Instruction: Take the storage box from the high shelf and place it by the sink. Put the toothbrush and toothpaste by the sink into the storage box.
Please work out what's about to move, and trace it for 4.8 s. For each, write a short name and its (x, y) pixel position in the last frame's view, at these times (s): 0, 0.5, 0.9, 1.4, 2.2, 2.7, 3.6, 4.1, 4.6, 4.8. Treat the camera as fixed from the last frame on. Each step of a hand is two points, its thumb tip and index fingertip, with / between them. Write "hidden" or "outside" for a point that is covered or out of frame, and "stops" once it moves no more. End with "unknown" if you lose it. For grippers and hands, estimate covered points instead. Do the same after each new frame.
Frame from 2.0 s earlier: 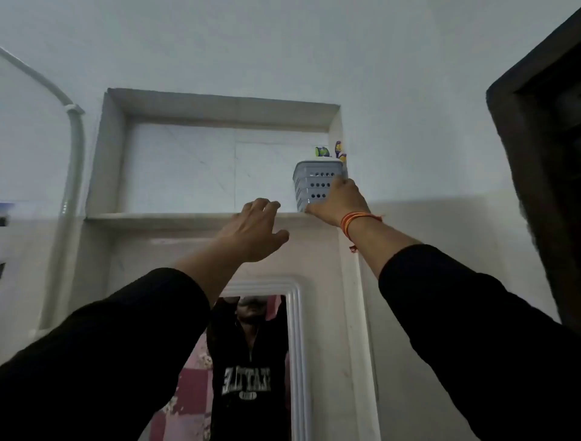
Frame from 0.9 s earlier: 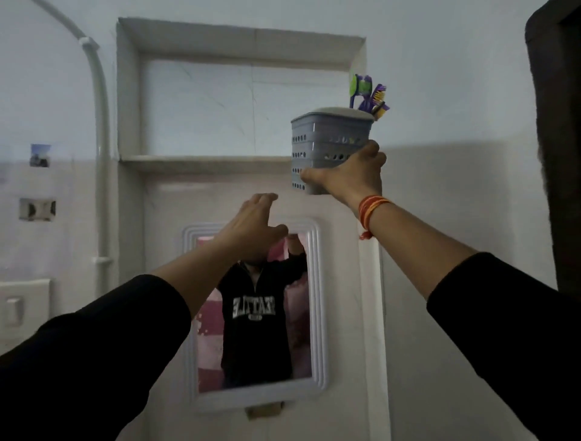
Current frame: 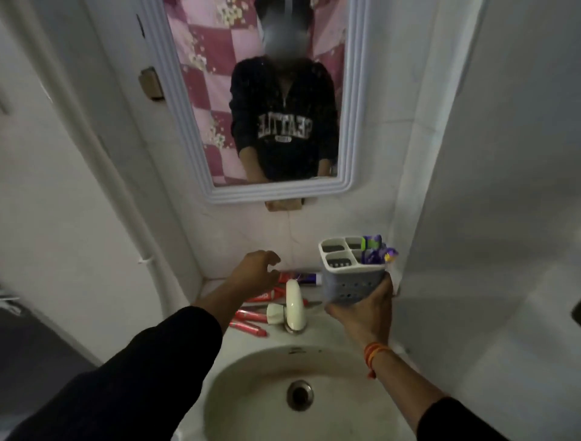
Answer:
grey toothbrush storage box: (351, 270) (337, 302) (339, 310) stops
red toothpaste tube: (304, 301) (304, 301) (298, 285) (341, 272) (344, 291) (344, 293) hidden hidden hidden hidden
red and purple toothpaste tube: (298, 278) (298, 278) (298, 278) (298, 278) (309, 275) (315, 273) (351, 275) (351, 288) stops
red toothpaste tube: (265, 296) (265, 296) (265, 296) (265, 296) (265, 296) (265, 296) (265, 296) (265, 296) (265, 296) (257, 279)
left hand: (276, 276)/(277, 263) (284, 304)/(276, 300) (296, 287)/(295, 284) (342, 268)/(338, 260) (301, 280)/(302, 270) (309, 281)/(308, 269) (352, 271)/(341, 268) (350, 280)/(331, 278) (264, 295)/(267, 282) (264, 296)/(264, 284)
right hand: (325, 304)/(377, 270) (313, 336)/(358, 305) (327, 339)/(344, 324) (327, 344)/(345, 314) (325, 334)/(345, 317) (331, 340)/(344, 317) (330, 341)/(348, 312) (333, 332)/(349, 315) (329, 341)/(349, 327) (324, 337)/(344, 319)

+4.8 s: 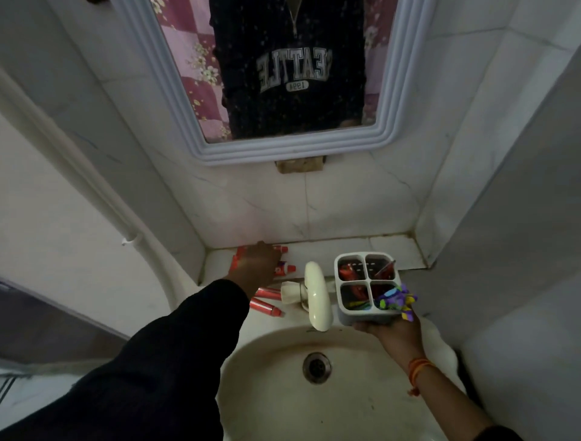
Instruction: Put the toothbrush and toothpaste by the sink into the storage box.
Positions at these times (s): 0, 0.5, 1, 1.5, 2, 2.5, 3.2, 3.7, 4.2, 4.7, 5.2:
red toothpaste tube: (271, 268) (305, 236) (345, 268) (352, 273) (353, 265) (353, 276) (352, 269) stops
red toothpaste tube: (272, 250) (272, 250) (272, 250) (272, 250) (272, 250) (272, 250) (276, 250) (284, 247) (343, 245) (340, 261) (356, 298)
left hand: (277, 270)/(277, 255) (312, 240)/(302, 221) (354, 247)/(354, 235) (361, 266)/(355, 258) (358, 250)/(349, 238) (353, 265)/(353, 256) (276, 254)/(279, 240) (280, 253)/(285, 240) (334, 242)/(338, 223) (355, 254)/(352, 249) (271, 291)/(272, 287)
right hand: (351, 324)/(372, 298) (354, 332)/(374, 302) (359, 332)/(377, 301) (361, 328)/(374, 304) (358, 331)/(372, 303) (357, 333)/(372, 304) (356, 323)/(376, 304) (355, 328)/(371, 303) (351, 324)/(369, 302) (358, 332)/(371, 303) (355, 330)/(372, 298)

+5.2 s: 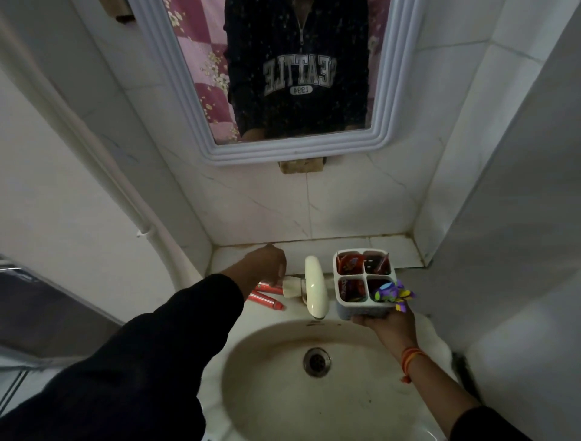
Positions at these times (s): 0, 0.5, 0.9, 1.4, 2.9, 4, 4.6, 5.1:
grey toothbrush storage box: (365, 283) (366, 283) (363, 283) (363, 282) (366, 283) (363, 288) (364, 289) (387, 253)
red and purple toothpaste tube: (381, 263) (381, 264) (379, 262) (380, 263) (382, 263) (380, 263) (382, 265) (405, 229)
red toothpaste tube: (350, 264) (350, 264) (348, 264) (350, 264) (351, 263) hidden (349, 265) (374, 227)
red toothpaste tube: (268, 287) (279, 264) (307, 228) (350, 248) (347, 266) hidden hidden hidden
red toothpaste tube: (262, 299) (262, 299) (262, 299) (262, 299) (264, 295) (363, 286) (362, 282) (385, 240)
left hand: (273, 285)/(274, 282) (280, 269)/(280, 255) (304, 227)/(314, 218) (361, 226)/(360, 221) (260, 298)/(263, 284) (358, 261)/(366, 257) (337, 263)/(332, 267) (358, 243)/(374, 242)
right hand: (352, 323)/(369, 294) (352, 323)/(369, 299) (352, 322)/(369, 295) (353, 323)/(369, 296) (357, 318)/(371, 301) (352, 326)/(370, 296) (351, 320)/(371, 291) (382, 283)/(399, 260)

